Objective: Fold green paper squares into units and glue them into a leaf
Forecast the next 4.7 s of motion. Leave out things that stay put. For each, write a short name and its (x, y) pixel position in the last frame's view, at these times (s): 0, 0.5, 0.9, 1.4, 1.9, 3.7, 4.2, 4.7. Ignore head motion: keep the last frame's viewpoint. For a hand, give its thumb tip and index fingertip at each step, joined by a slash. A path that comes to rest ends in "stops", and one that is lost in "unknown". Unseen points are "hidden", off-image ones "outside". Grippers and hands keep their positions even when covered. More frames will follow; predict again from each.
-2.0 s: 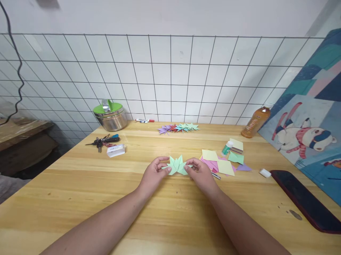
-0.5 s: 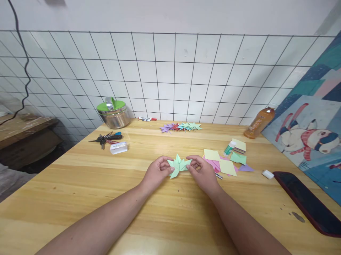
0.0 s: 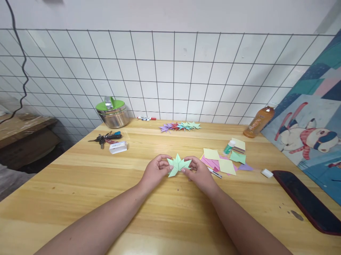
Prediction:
green origami leaf: (178, 164) (177, 165) (173, 162) (176, 168) (174, 165) (175, 151) stops
left hand: (174, 167)/(171, 159) (178, 170)/(174, 164) (173, 165)/(170, 161) (175, 171)/(173, 162) (175, 169)/(173, 158) (167, 160)/(162, 149) (165, 160)/(163, 150) (167, 161)/(167, 153)
right hand: (182, 169)/(183, 162) (181, 170)/(182, 161) (188, 164)/(185, 156) (181, 173)/(178, 158) (178, 181)/(172, 167) (239, 136)/(241, 137) (236, 144)/(239, 141) (240, 145)/(243, 142)

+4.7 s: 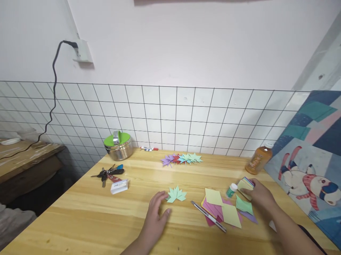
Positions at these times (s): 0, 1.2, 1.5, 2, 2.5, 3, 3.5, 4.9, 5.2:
stack of multicolored paper squares: (246, 188) (188, 227) (189, 226) (189, 231) (190, 232) (191, 228) (191, 228) (187, 232) (187, 229)
left hand: (169, 208)/(169, 197) (183, 238)/(190, 217) (184, 240)/(190, 235) (179, 238)/(191, 232) (179, 240)/(193, 230) (182, 238)/(193, 227) (184, 240)/(192, 228) (185, 239)/(191, 226) (184, 239)/(188, 216)
right hand: (244, 187)/(247, 183) (194, 244)/(198, 210) outside/(199, 226) outside/(194, 248) (196, 235)/(192, 231) (203, 231)/(192, 229) (208, 232)/(196, 219) (199, 240)/(190, 222) (197, 238)/(191, 217)

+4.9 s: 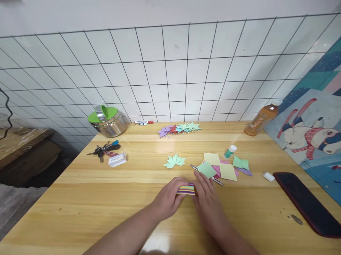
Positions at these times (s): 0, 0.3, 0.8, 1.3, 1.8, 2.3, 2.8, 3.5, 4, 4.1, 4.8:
stack of multicolored paper squares: (186, 190) (185, 188) (185, 186) (185, 188) (264, 146) (249, 149) stops
green paper square: (207, 170) (207, 170) (207, 170) (207, 170) (207, 170) (207, 170) (207, 170) (205, 171) (180, 180) (179, 183) (183, 180)
left hand: (184, 194)/(190, 185) (184, 194)/(186, 178) (186, 192)/(190, 181) (185, 193)/(189, 183) (185, 193)/(188, 184) (186, 194)/(189, 192) (186, 194)/(189, 193) (187, 195)/(188, 195) (174, 175)/(181, 175) (176, 177)/(182, 177) (185, 186)/(185, 181)
right hand: (197, 193)/(189, 181) (196, 192)/(190, 177) (193, 190)/(190, 172) (193, 193)/(187, 182) (266, 150)/(265, 152) (253, 141)/(257, 148) unknown

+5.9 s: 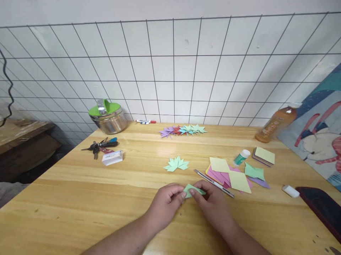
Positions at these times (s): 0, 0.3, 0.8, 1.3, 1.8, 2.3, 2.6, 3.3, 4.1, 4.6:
green paper square: (192, 191) (192, 190) (191, 191) (191, 191) (189, 186) (187, 185) (185, 181) (194, 185) (199, 183) (189, 190)
left hand: (187, 193)/(189, 200) (187, 193)/(189, 199) (189, 194)/(185, 203) (191, 197)/(188, 206) (186, 190)/(186, 201) (185, 189)/(183, 201) (183, 186)/(181, 196) (189, 192)/(185, 202) (183, 185)/(185, 185) (189, 195)/(188, 204)
right hand: (191, 188)/(191, 195) (191, 188)/(191, 195) (191, 189)/(192, 197) (191, 190)/(193, 198) (187, 194)/(190, 198) (200, 183)/(203, 190) (197, 184)/(196, 183) (193, 191)/(198, 196) (197, 186)/(201, 191) (187, 196)/(194, 203)

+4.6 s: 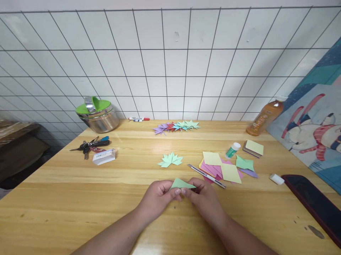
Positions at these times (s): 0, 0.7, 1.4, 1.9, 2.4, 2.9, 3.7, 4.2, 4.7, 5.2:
green paper square: (181, 184) (178, 186) (180, 186) (181, 186) (180, 190) (178, 185) (186, 180) (186, 181) (187, 179) (185, 182)
left hand: (182, 189)/(182, 198) (179, 189)/(179, 199) (176, 182)/(185, 184) (178, 186)/(185, 181) (175, 191)/(183, 184) (176, 183)/(180, 183) (182, 190)/(183, 192) (184, 191)/(185, 193) (180, 185)/(185, 190) (185, 191)/(183, 199)
right hand: (180, 190)/(187, 196) (185, 190)/(180, 181) (191, 183)/(189, 183) (190, 188)/(185, 189) (186, 194)/(182, 198) (189, 194)/(181, 195) (186, 182)/(191, 186) (188, 182)/(193, 187) (189, 180)/(193, 186) (187, 183)/(192, 188)

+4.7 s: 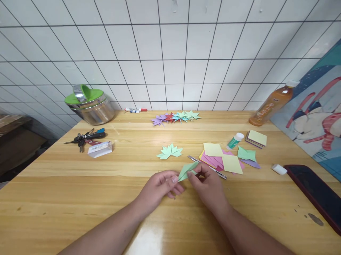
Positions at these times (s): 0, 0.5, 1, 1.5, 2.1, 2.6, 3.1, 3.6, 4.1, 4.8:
green paper square: (186, 171) (185, 174) (179, 169) (182, 174) (178, 169) (184, 172) (192, 165) (186, 170) (186, 180) (187, 178)
left hand: (179, 178)/(184, 182) (184, 184)/(183, 190) (181, 178)/(181, 184) (183, 181)/(182, 186) (180, 178)/(180, 182) (182, 181)/(179, 185) (176, 174)/(176, 181) (180, 176)/(178, 181) (179, 180)/(176, 186) (179, 177)/(179, 180)
right hand: (189, 172)/(193, 178) (187, 175)/(191, 180) (182, 179)/(188, 161) (181, 177)/(184, 184) (185, 173)/(182, 177) (185, 176)/(189, 183) (193, 169)/(195, 175) (189, 173)/(194, 183) (186, 181)/(186, 175) (183, 177)/(187, 174)

